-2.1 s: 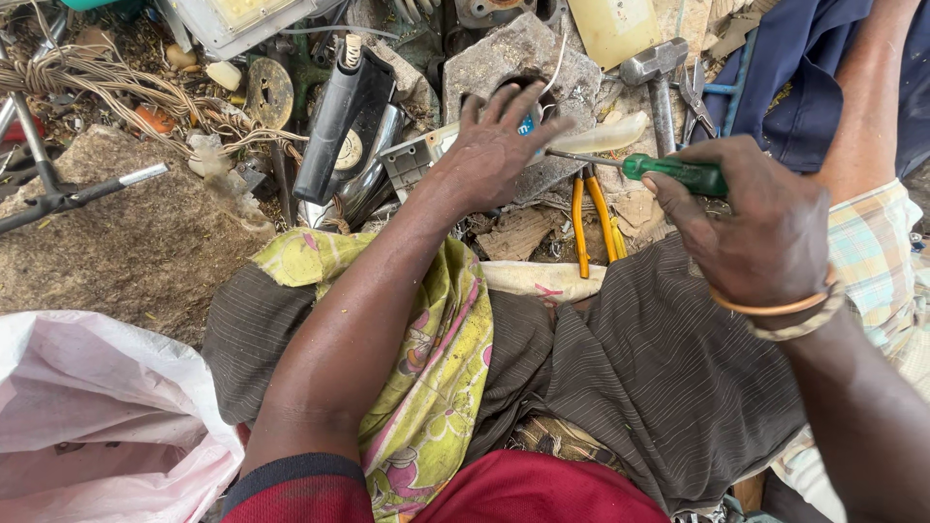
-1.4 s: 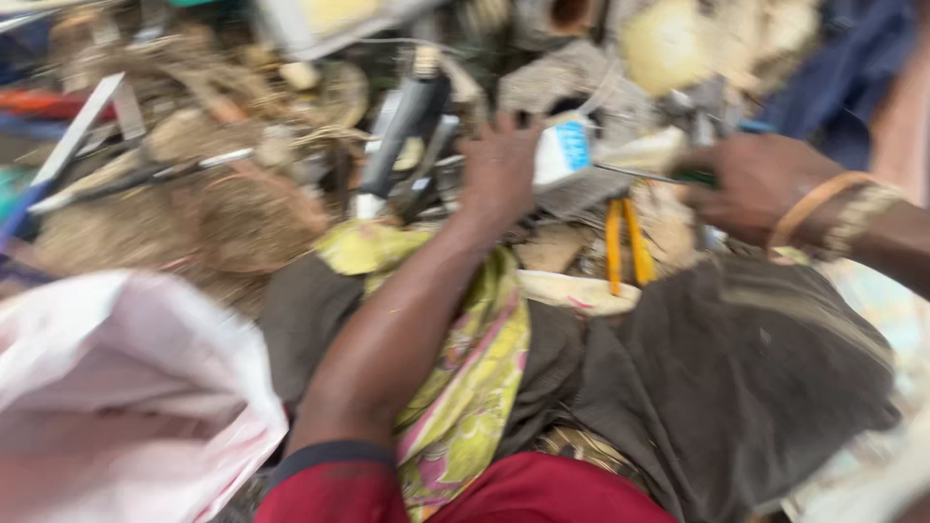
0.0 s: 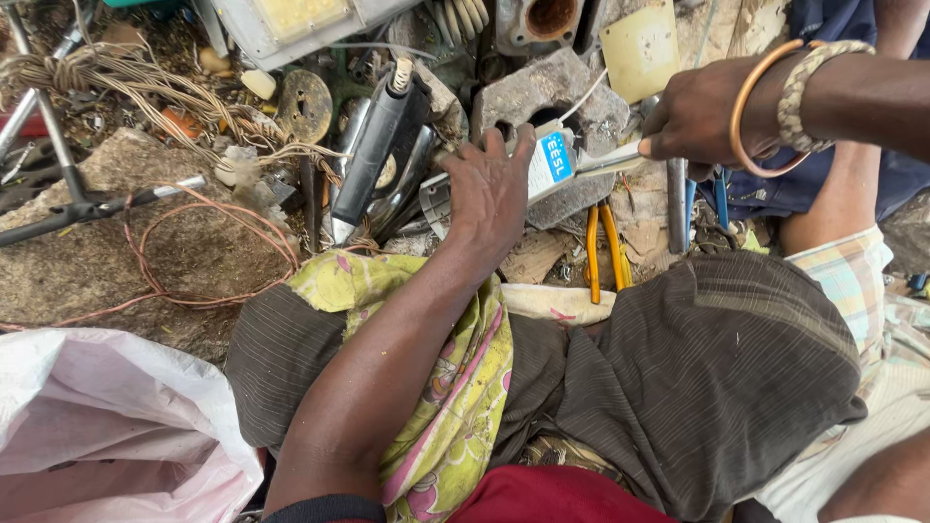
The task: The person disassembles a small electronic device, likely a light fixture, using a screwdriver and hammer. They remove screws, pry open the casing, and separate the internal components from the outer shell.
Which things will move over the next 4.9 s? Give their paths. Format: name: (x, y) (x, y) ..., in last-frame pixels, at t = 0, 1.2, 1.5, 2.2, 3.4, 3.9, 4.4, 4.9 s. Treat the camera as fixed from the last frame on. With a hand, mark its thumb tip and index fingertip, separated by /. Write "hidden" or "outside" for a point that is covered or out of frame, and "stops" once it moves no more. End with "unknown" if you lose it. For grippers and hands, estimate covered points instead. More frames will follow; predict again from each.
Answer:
green-handled screwdriver: (628, 153) (662, 191) (705, 203) (672, 207) (657, 217) (658, 214) (662, 219) (654, 224)
small grey light fixture body: (526, 174) (526, 162) (503, 178) stops
clear cover with blue and white label: (543, 164) (549, 152) (522, 170) stops
thin copper-coloured wire: (203, 250) (203, 250) hidden hidden outside outside outside hidden
left hand: (508, 198)/(518, 120) (520, 163)/(533, 109) (250, 145)/(251, 109) outside outside outside outside outside
right hand: (640, 152)/(664, 155) (702, 214)/(687, 182) (704, 216)/(704, 193) (659, 202)/(663, 181) (646, 206)/(647, 190) (645, 204)/(644, 187) (650, 211)/(651, 191) (654, 231)/(660, 205)

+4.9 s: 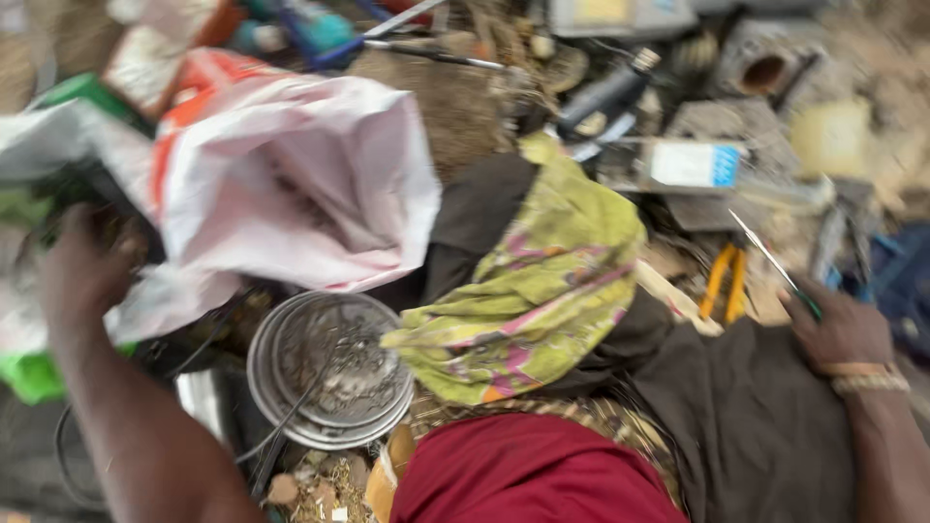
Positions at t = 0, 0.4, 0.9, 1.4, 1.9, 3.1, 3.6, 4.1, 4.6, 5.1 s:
green-handled screwdriver: (786, 279) (814, 272) (851, 282) (888, 218) stops
steel hammer: (831, 232) (831, 232) (831, 232) (834, 224) (845, 213) (809, 187) (821, 183) (901, 201) (771, 179) (757, 172)
small grey light fixture body: (676, 166) (676, 166) (658, 167) (685, 172) (689, 172) (663, 173) (668, 164) (677, 176) (665, 170) (661, 185)
clear cover with blue and white label: (692, 164) (692, 164) (671, 167) (681, 156) (684, 159) (652, 160) (659, 152) (667, 163) (661, 158) (670, 179)
left hand: (142, 233)/(101, 211) (484, 145)/(485, 110) (596, 201)/(633, 137) (632, 212)/(626, 154) (652, 219)/(622, 187) (620, 226)/(589, 213) (636, 221)/(602, 190) (638, 230)/(604, 207) (636, 227)/(598, 145) (631, 231)/(607, 139)
right hand: (781, 295)/(795, 279) (786, 290)/(799, 276) (824, 298)/(855, 296) (791, 251)/(828, 251) (817, 246)/(823, 243) (763, 218)/(774, 220) (762, 217)/(781, 220) (863, 221)/(819, 236) (731, 220)/(751, 219) (726, 215)/(747, 222)

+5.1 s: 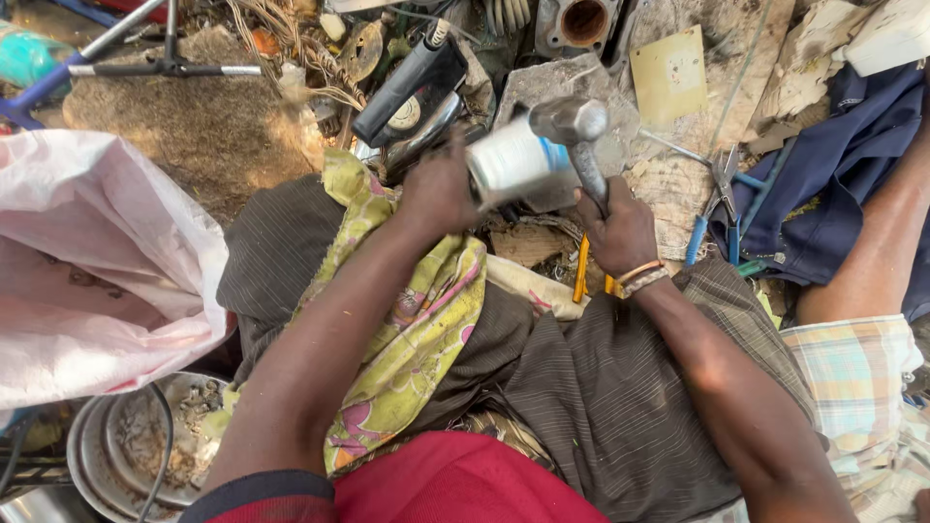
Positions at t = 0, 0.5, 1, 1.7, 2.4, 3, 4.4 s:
steel hammer: (581, 150) (645, 139) (731, 108) (693, 168) stops
small grey light fixture body: (511, 164) (521, 131) (536, 133) (547, 132) (537, 123) (552, 120) (522, 62)
clear cover with blue and white label: (519, 155) (545, 141) (548, 150) (560, 146) (584, 176) (637, 192) hidden
left hand: (492, 219)/(447, 120) (491, 196)/(466, 134) (462, 171)/(474, 145) (479, 168)/(489, 145) (473, 155)/(488, 136) (477, 155)/(493, 131) (477, 128)/(475, 90)
right hand: (581, 186)/(605, 188) (626, 191)/(650, 197) (703, 134)/(690, 162) (517, 156)/(560, 135) (583, 202)/(586, 155) (630, 185)/(638, 176) outside

